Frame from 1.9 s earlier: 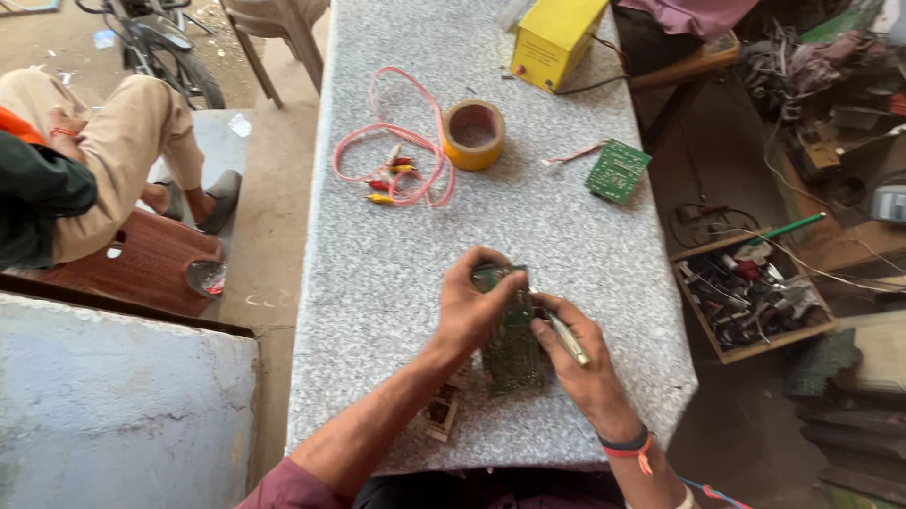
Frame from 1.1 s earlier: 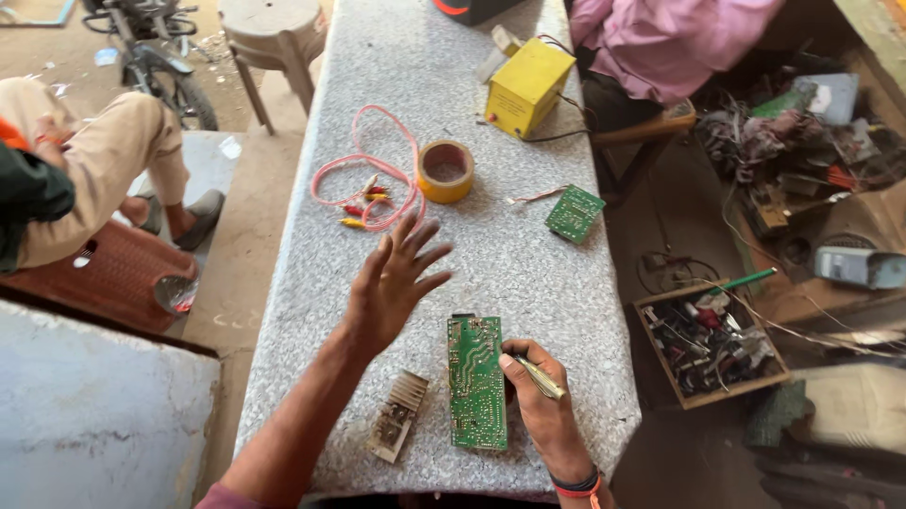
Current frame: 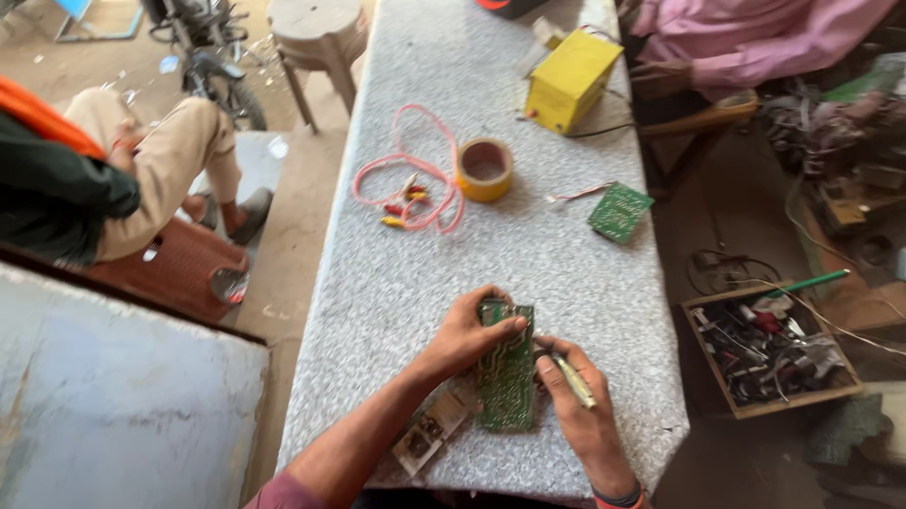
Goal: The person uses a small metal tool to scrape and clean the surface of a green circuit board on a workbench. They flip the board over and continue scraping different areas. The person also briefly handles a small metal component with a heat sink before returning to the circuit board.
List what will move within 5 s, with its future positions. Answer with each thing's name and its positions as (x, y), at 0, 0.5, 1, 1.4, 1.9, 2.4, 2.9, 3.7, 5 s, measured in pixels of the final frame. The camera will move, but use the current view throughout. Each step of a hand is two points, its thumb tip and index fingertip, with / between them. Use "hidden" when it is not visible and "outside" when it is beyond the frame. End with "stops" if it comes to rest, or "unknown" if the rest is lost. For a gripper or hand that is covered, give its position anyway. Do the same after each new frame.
long green circuit board: (505, 368) (503, 357) (510, 290) (514, 295) (502, 307) (475, 321) (477, 325) stops
tester screwdriver with translucent handle: (569, 376) (581, 376) (607, 383) (585, 329) (558, 264) (549, 282) (552, 279) (556, 274) (546, 274)
left hand: (524, 324)/(510, 314) (511, 314)/(501, 298) (472, 282)/(465, 267) (477, 284)/(470, 268) (470, 268)/(477, 255) (485, 277)/(494, 263) (486, 279)/(480, 269) stops
right hand: (542, 360)/(535, 342) (597, 364)/(553, 347) (580, 369)/(565, 361) outside (523, 269)/(517, 264) (512, 296)/(507, 287) (515, 291)/(511, 285) stops

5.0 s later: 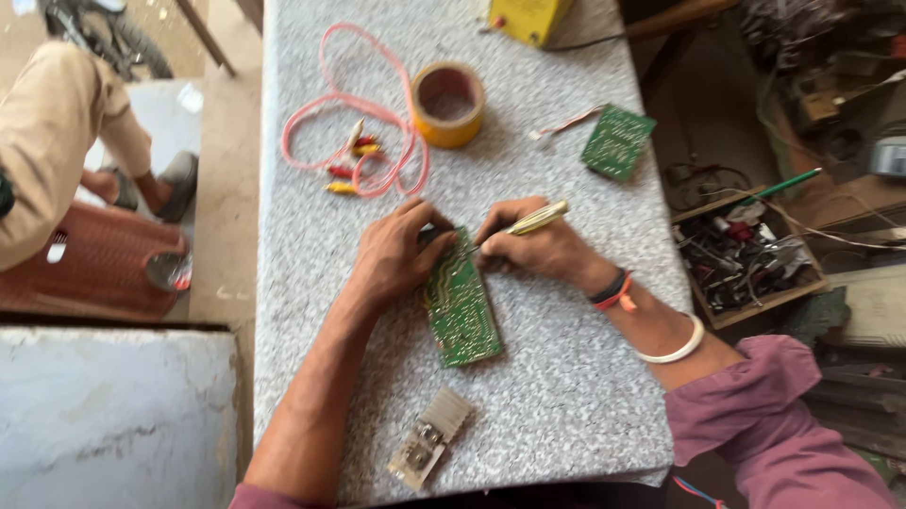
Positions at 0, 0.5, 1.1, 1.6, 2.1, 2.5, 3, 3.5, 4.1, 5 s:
long green circuit board: (460, 298) (472, 298) (475, 295) (474, 292) (469, 290) (465, 289) (460, 250) (448, 247) (460, 241) (457, 243)
tester screwdriver with translucent handle: (524, 226) (523, 219) (526, 209) (536, 208) (535, 204) (506, 229) (517, 221) (522, 215) (530, 208) (535, 205)
left hand: (453, 241)/(442, 229) (460, 240)/(447, 231) (463, 237)/(452, 224) (466, 232)/(456, 219) (465, 238)/(460, 209) (456, 234)/(443, 186) (473, 288)/(455, 210) (479, 282)/(458, 210) (451, 226)/(438, 212) (448, 216)/(440, 215)
right hand: (486, 245)/(483, 244) (487, 242)/(482, 239) (491, 230)/(487, 231) (498, 231)/(491, 232) (494, 208)/(478, 204) (473, 242)/(474, 219) (488, 224)/(487, 209) (486, 237)/(489, 204) (489, 225)/(500, 201) (491, 223)/(503, 201)

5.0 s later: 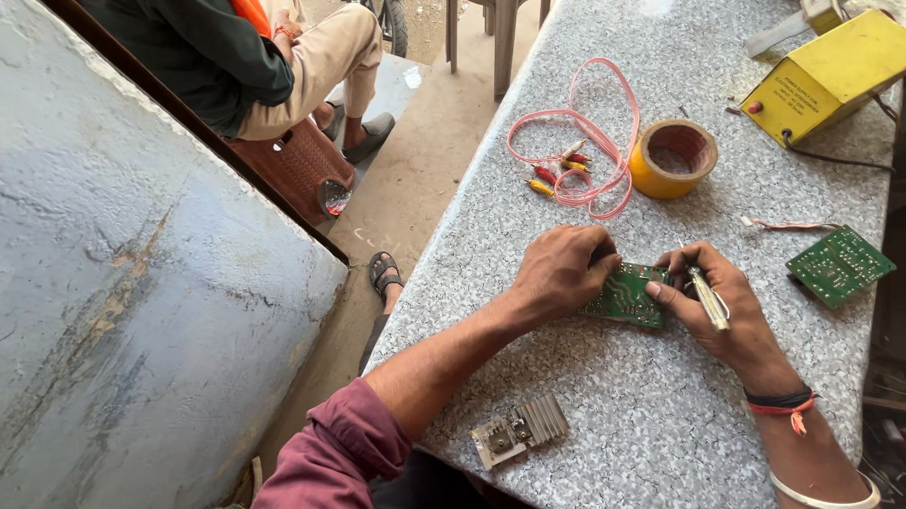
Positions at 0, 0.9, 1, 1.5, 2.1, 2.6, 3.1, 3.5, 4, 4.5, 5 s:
tester screwdriver with translucent handle: (706, 294) (743, 292) (746, 293) (701, 312) (704, 318) (700, 325) (697, 329) (696, 330) (695, 322) (697, 325) (708, 315)
left hand: (617, 263)/(607, 259) (603, 257)/(595, 252) (606, 254)/(598, 250) (616, 297)/(603, 256) (617, 300)/(601, 267) (622, 287)/(604, 268) (620, 289)/(602, 268) (617, 286)/(603, 267) (620, 280)/(598, 266) (627, 276)/(606, 265) (631, 271)/(604, 266)
right hand: (651, 290)/(672, 276) (709, 262)/(680, 260) (702, 270)/(692, 261) (657, 306)/(652, 303) (656, 317)/(649, 314) (653, 329)/(643, 319) (650, 335)/(641, 325) (650, 335)/(641, 323) (647, 325)/(640, 316) (654, 326)/(648, 316) (659, 316)/(651, 308)

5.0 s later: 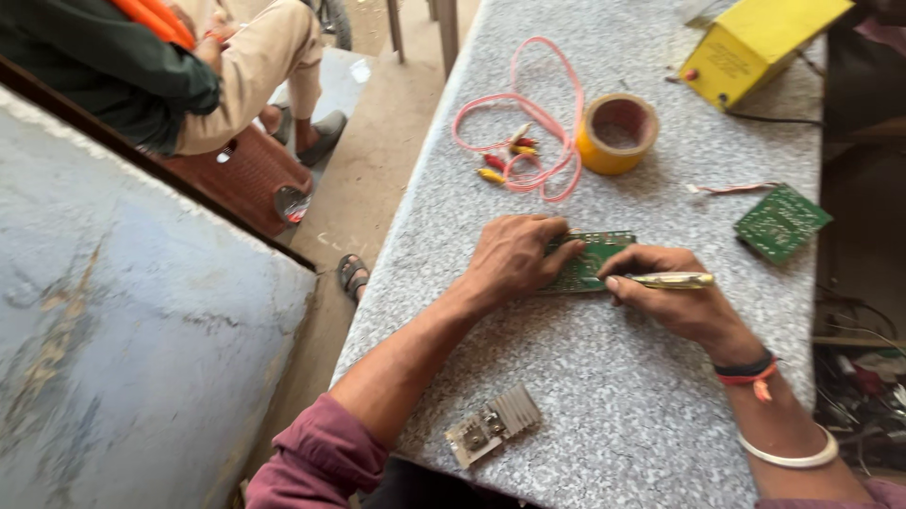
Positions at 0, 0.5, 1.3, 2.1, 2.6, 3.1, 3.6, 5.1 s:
long green circuit board: (573, 263) (572, 262) (567, 293) (573, 294) (570, 293) (570, 290) stops
tester screwdriver with translucent handle: (657, 280) (651, 279) (651, 280) (695, 263) (685, 262) (683, 257) (677, 256) (656, 258)
left hand: (581, 246)/(557, 245) (583, 241)/(556, 245) (563, 272)/(553, 241) (576, 261)/(560, 258) (573, 261)/(555, 262) (575, 259)/(559, 257) (571, 256)/(556, 254) (577, 259)/(579, 250)
right hand: (613, 286)/(605, 280) (606, 288)/(599, 282) (609, 282)/(604, 257) (645, 249)/(629, 277) (644, 247)/(627, 274) (643, 244)/(627, 270) (637, 244)/(621, 270) (616, 251)/(609, 232)

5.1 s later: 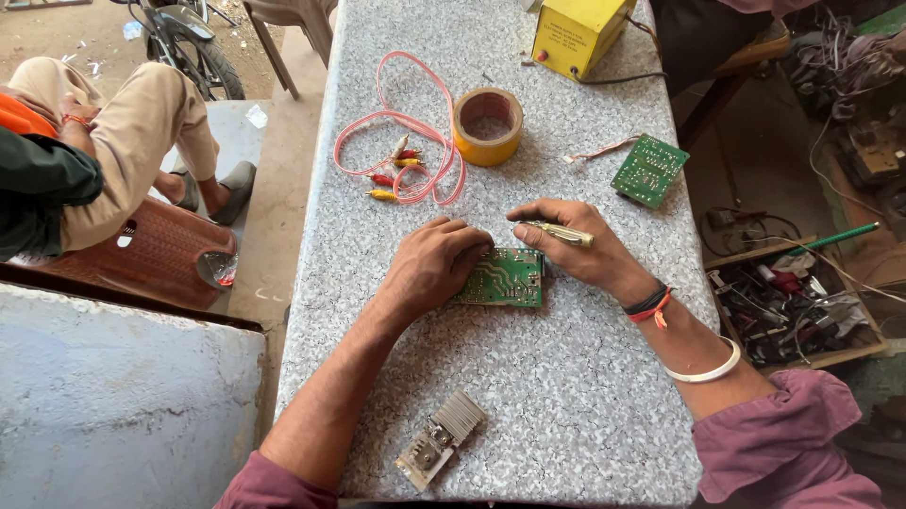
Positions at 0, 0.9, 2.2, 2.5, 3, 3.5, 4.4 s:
long green circuit board: (488, 276) (494, 271) (494, 255) (488, 249) (492, 245) (494, 283) (493, 274)
tester screwdriver with translucent handle: (555, 230) (555, 233) (557, 226) (561, 237) (559, 252) (563, 235) (530, 251)
left hand: (485, 251)/(486, 242) (489, 244)/(491, 235) (491, 232)/(477, 228) (486, 234)/(472, 224) (489, 252)/(479, 210) (501, 290)/(485, 222) (494, 297)/(484, 246)
right hand: (517, 233)/(510, 218) (517, 240)/(510, 221) (519, 233)/(510, 217) (519, 236)/(511, 214) (516, 239)/(511, 219) (515, 239)/(508, 227) (499, 266)/(493, 235)

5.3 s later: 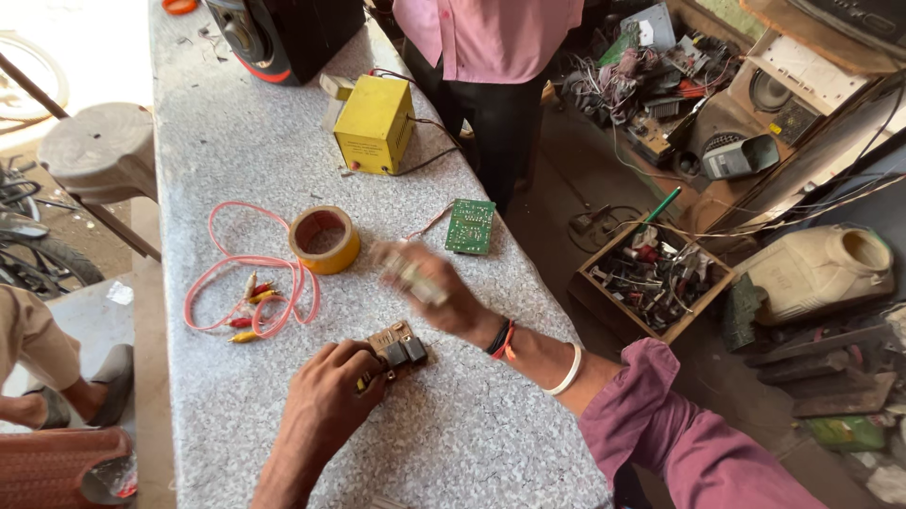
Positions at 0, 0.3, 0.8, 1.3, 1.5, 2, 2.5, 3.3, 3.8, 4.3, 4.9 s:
tester screwdriver with translucent handle: (413, 279) (458, 258) (402, 311) (413, 305) (416, 301) (415, 309) (421, 305) (376, 340) (366, 360) (398, 296) (388, 311)
left hand: (381, 382)/(375, 370) (380, 382)/(374, 378) (383, 380)/(368, 362) (384, 382)/(372, 340) (390, 395)/(374, 345) (383, 381)/(372, 353) stops
right hand: (387, 279)/(379, 250) (438, 236)/(429, 205) (372, 327)/(364, 311) (380, 320)/(371, 310) (380, 316)/(373, 308) (385, 324)/(379, 334) (398, 335)/(404, 327) (370, 368)/(374, 356) (362, 373)/(370, 363) (379, 319)/(383, 322) (374, 340)/(377, 332)

